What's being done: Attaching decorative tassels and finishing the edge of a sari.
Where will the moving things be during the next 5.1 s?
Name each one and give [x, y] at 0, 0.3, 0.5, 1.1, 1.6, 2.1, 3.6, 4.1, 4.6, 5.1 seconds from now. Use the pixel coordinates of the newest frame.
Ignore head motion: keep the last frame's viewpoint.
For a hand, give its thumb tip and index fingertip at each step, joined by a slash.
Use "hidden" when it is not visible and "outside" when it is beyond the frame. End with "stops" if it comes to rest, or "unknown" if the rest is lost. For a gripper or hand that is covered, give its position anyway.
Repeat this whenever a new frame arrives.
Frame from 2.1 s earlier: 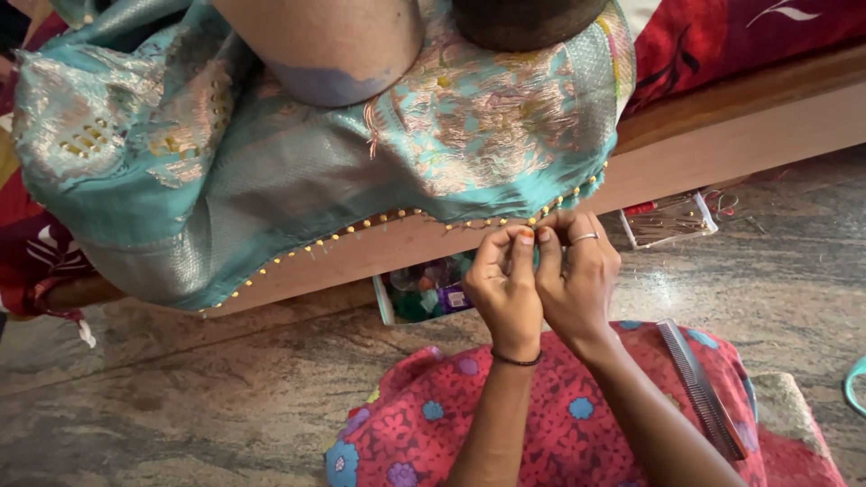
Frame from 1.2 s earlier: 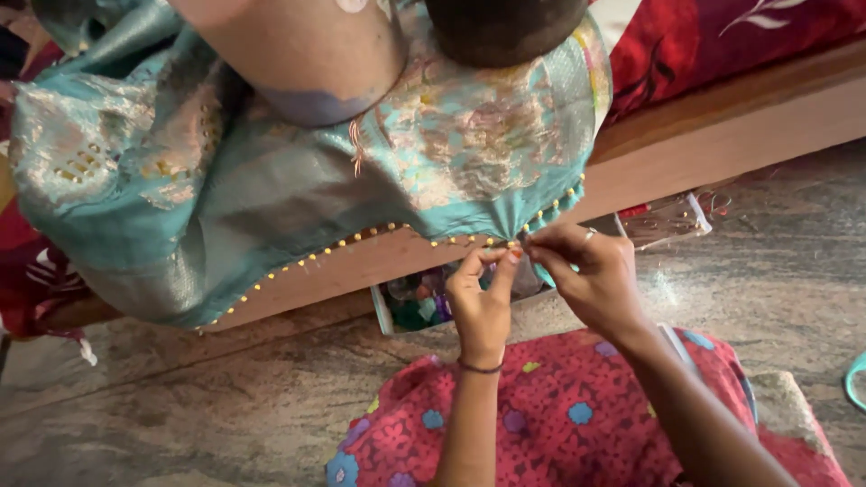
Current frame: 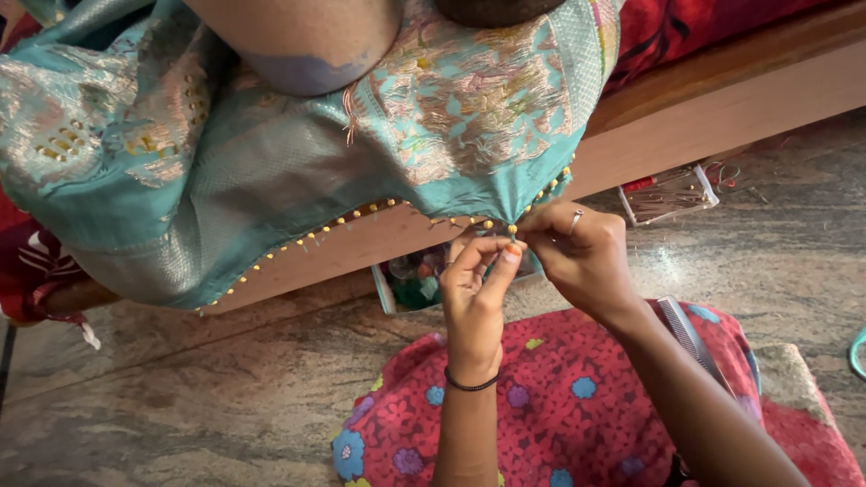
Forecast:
teal thread tassel: [520, 245] [520, 246] [522, 265] [543, 256] [558, 322] [566, 331] [541, 301] [519, 209] [521, 187] [515, 165]
left hand: [515, 251]/[517, 251] [514, 252]/[518, 251] [512, 251]/[515, 251] [529, 242]/[539, 217] [516, 235]/[535, 234] [533, 237]/[549, 235] [509, 241]/[530, 236] [512, 238]/[533, 248] [508, 244]/[541, 247] [516, 244]/[539, 252]
right hand: [528, 231]/[526, 228] [525, 235]/[523, 231] [519, 239]/[520, 235] [539, 233]/[542, 218] [535, 225]/[530, 221] [551, 217]/[548, 206] [520, 200]/[509, 202] [511, 11]/[505, 14] outside outside

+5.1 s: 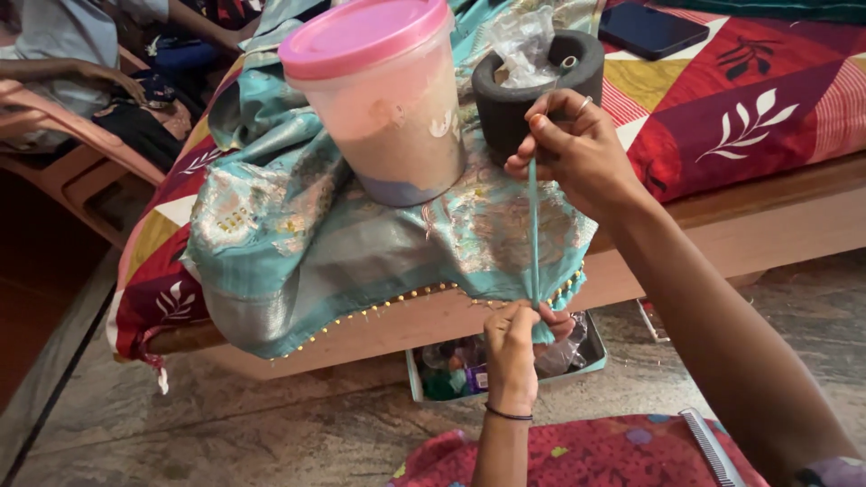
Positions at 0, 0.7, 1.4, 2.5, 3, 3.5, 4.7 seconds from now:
teal thread tassel: [534, 250] [577, 364] [531, 325] [541, 323] [545, 324] [554, 343] [550, 334]
left hand: [533, 313]/[551, 321] [540, 330]/[530, 313] [531, 333]/[521, 349] [525, 324]/[524, 323] [537, 321]/[531, 322] [535, 330]/[535, 331] [540, 322]/[553, 319]
right hand: [536, 117]/[533, 120] [654, 403]/[645, 404] [539, 326]/[528, 329] [546, 339]/[532, 345] [548, 343]/[534, 343] [553, 343]/[538, 343] [563, 372]/[556, 372]

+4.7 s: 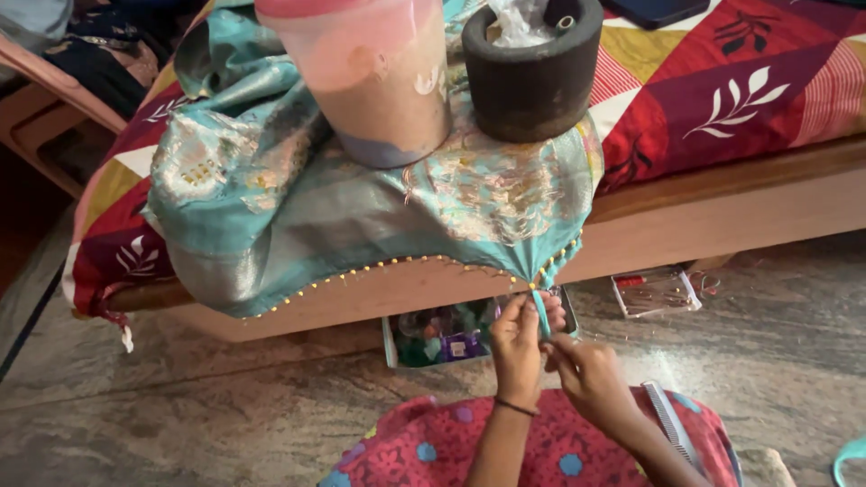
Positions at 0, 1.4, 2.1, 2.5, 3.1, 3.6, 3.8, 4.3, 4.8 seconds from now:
teal thread tassel: [543, 315] [536, 329] [533, 340] [539, 336] [529, 333] [533, 360] [528, 328] [536, 357] [543, 344]
dark brown comb: [673, 426] [673, 426] [601, 294] [606, 297] [612, 324] [624, 377] outside hidden hidden
left hand: [534, 302]/[547, 300] [530, 298]/[546, 294] [518, 292]/[535, 291] [519, 299]/[536, 300] [529, 308]/[543, 309] [526, 309]/[543, 308] [531, 314]/[543, 316] [528, 321]/[532, 316] [536, 308]/[548, 307]
right hand: [554, 354]/[546, 354] [571, 349]/[563, 334] [612, 317]/[576, 297] [612, 329]/[566, 310] [595, 315]/[573, 310] [602, 392]/[580, 382] [603, 440]/[597, 435] [536, 309]/[523, 318] [541, 322]/[522, 319]

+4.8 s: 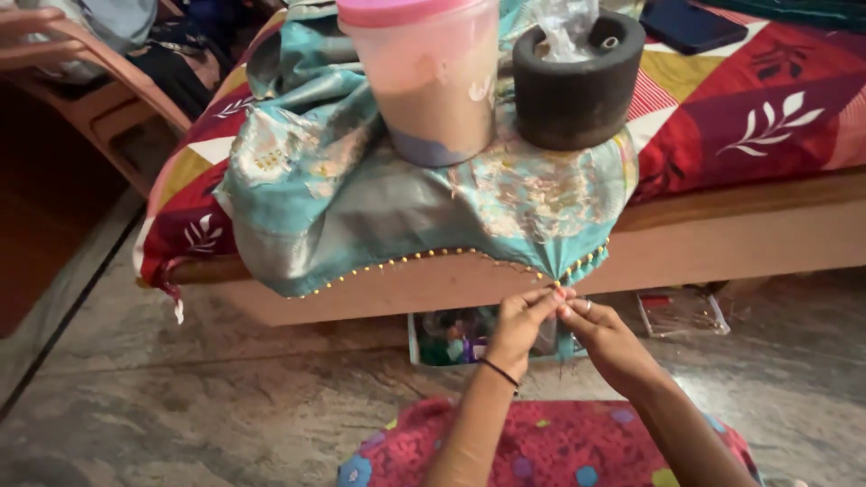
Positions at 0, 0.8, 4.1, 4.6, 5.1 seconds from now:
teal thread tassel: [564, 331] [544, 345] [546, 316] [553, 309] [553, 303]
left hand: [559, 297]/[571, 297] [543, 291]/[540, 292] [551, 287]/[554, 289] stops
right hand: [563, 310]/[545, 307] [490, 241]/[490, 237] unknown

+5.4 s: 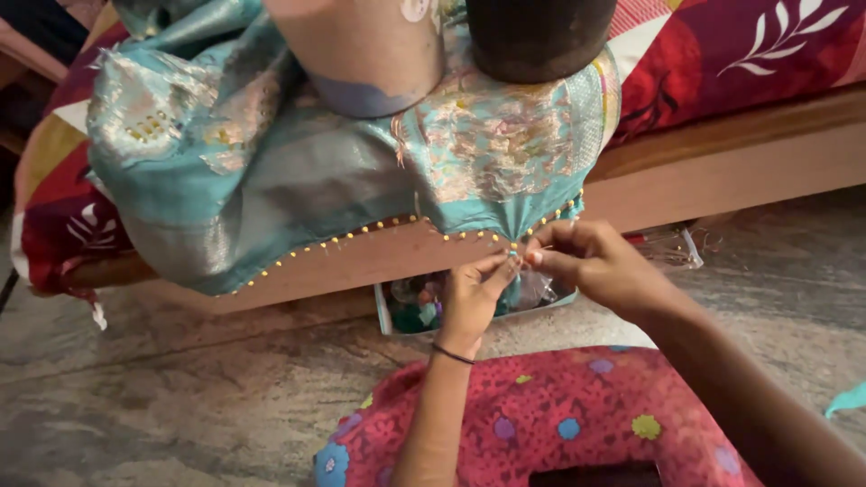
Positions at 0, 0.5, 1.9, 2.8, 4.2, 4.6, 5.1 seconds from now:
teal thread tassel: [514, 281] [513, 302] [429, 311] [443, 325] [440, 317] [424, 310] [464, 318]
thin gold thread strand: [525, 257] [520, 268] [479, 271] [476, 277] [480, 276] [480, 269] [497, 274]
left hand: [513, 263]/[519, 261] [515, 275]/[526, 278] [469, 282]/[471, 282] [467, 288]/[476, 285] [467, 288]/[468, 287] [490, 281]/[474, 271] [489, 288]/[487, 294]
right hand: [534, 258]/[529, 265] [533, 267]/[530, 262] [511, 289]/[500, 273] [494, 290]/[488, 278] [496, 291]/[490, 279] [495, 295]/[486, 275] [508, 275]/[503, 272]

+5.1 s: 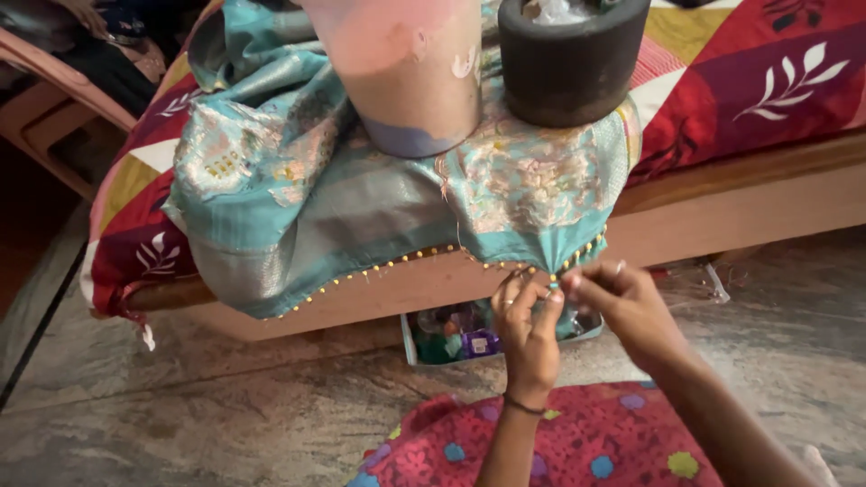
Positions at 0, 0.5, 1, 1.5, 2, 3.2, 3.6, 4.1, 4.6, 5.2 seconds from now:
teal thread tassel: [562, 311] [570, 308] [593, 340] [593, 340] [593, 340] [593, 340] [593, 340] [593, 340] [593, 340] [558, 275]
thin gold thread strand: [560, 285] [569, 286] [582, 305] [587, 302] [582, 304] [582, 285] [560, 292] [569, 273] [568, 260] hidden
left hand: [557, 297]/[552, 303] [575, 318]/[566, 304] [574, 309]/[575, 303] [585, 311]/[575, 311] [566, 302]/[565, 305] [574, 293]/[566, 288] [551, 288]/[552, 290] [546, 274]/[544, 280] [553, 245]/[556, 281] [559, 286]/[538, 260]
right hand: [570, 287]/[563, 285] [578, 289]/[570, 290] [591, 308]/[590, 305] [593, 314]/[586, 299] [605, 313]/[600, 307] [588, 293]/[585, 279] [573, 305]/[570, 293] [601, 271]/[598, 270] [588, 263]/[585, 262] [608, 398]/[602, 386]

